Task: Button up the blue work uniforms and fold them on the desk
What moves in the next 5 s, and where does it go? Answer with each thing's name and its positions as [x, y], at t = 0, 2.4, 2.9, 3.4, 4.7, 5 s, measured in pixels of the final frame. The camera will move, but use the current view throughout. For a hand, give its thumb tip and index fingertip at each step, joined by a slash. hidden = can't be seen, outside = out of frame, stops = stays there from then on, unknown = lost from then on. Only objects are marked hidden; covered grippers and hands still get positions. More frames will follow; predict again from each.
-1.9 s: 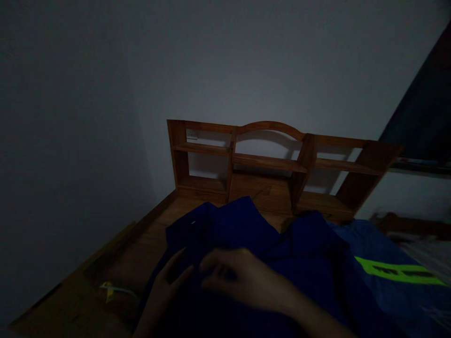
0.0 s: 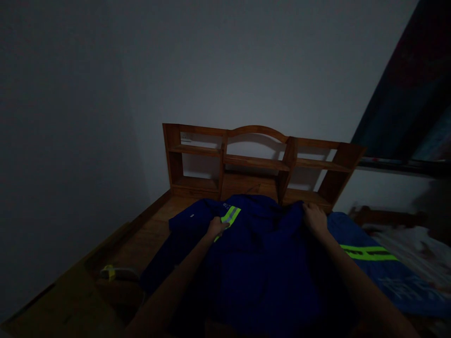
dark blue work jacket with reflective stripes: [254, 258] [268, 242] stops
left hand: [230, 221]/[225, 222] [241, 216]/[236, 206] unknown
right hand: [308, 213]/[304, 208] [241, 216]/[240, 215] stops

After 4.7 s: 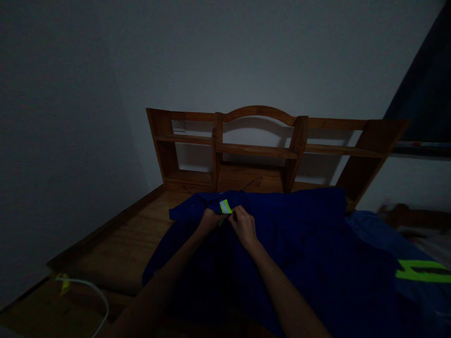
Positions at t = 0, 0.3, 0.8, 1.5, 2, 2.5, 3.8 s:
dark blue work jacket with reflective stripes: [266, 249] [266, 249] [266, 249] [266, 249] [267, 250] [266, 250] [259, 243]
left hand: [231, 215]/[227, 204] [230, 215]/[227, 208] [228, 215]/[226, 205] [228, 215]/[227, 213] [229, 214]/[228, 208] [228, 212]/[229, 209] [242, 207]/[240, 211]
right hand: [234, 214]/[232, 214] [234, 215]/[232, 214] [235, 215]/[232, 214] [231, 216]/[230, 211] [231, 215]/[230, 208] [236, 212]/[235, 209] [254, 215]/[252, 204]

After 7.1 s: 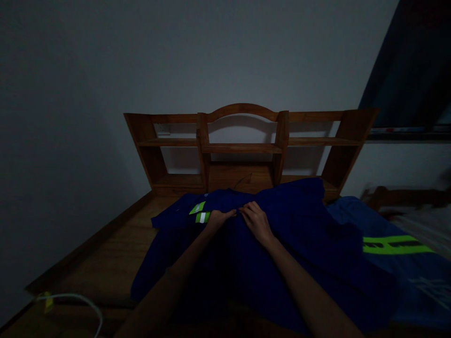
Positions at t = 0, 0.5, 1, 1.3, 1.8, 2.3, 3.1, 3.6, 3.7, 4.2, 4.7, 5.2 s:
left hand: [235, 207]/[234, 211] [237, 213]/[234, 210] [237, 208]/[235, 207] [235, 213]/[234, 212] [232, 216]/[235, 213] unknown
right hand: [243, 212]/[238, 209] [242, 211]/[239, 209] [242, 211]/[238, 210] [241, 210]/[238, 209] [241, 214]/[241, 214] [244, 214]/[238, 205] [244, 214]/[242, 207] [250, 212]/[246, 209] [251, 211]/[247, 207] [248, 213]/[243, 210] [248, 214]/[243, 209] [247, 215]/[242, 205]

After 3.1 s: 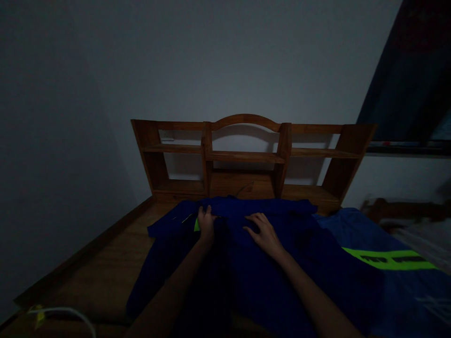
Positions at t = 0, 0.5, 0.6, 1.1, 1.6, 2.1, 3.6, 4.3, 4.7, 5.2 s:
left hand: [210, 204]/[208, 203] [244, 221]/[241, 220] stops
right hand: [247, 223]/[245, 215] [253, 220]/[249, 218] [254, 220]/[250, 216] [251, 222]/[246, 218] [251, 223]/[246, 217] [250, 225]/[246, 214] [251, 225]/[251, 228] stops

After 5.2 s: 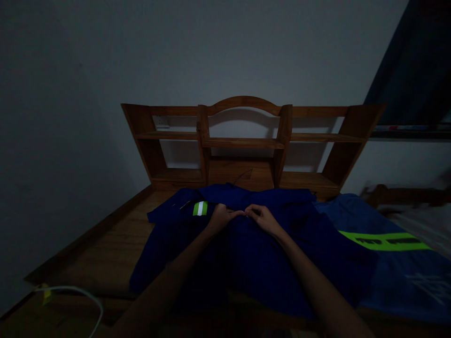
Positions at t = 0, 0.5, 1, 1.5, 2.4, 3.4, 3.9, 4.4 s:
right hand: [248, 212]/[245, 215] [248, 208]/[248, 208] [247, 210]/[246, 209] [248, 209]/[246, 210] [256, 204]/[251, 202] stops

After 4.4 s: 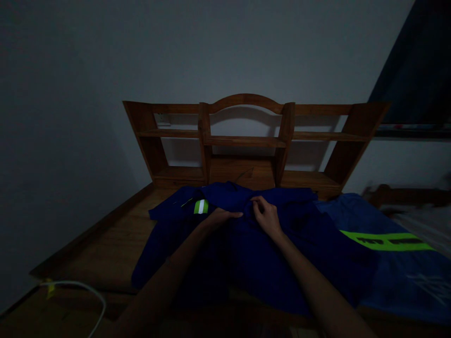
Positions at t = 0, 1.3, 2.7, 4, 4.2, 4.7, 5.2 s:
dark blue work jacket with reflective stripes: [251, 242] [251, 242] [251, 242] [245, 238] [244, 240] stops
left hand: [242, 215]/[241, 207] [239, 215]/[241, 215] [244, 210]/[242, 209] [234, 195]/[234, 198] [238, 202]/[236, 199] [239, 206]/[237, 196] [240, 207]/[240, 199]
right hand: [256, 203]/[252, 201] [256, 204]/[251, 202] [255, 204]/[250, 202] [249, 204]/[253, 205] [245, 210]/[245, 200] [243, 209]/[242, 198] [244, 208]/[242, 202]

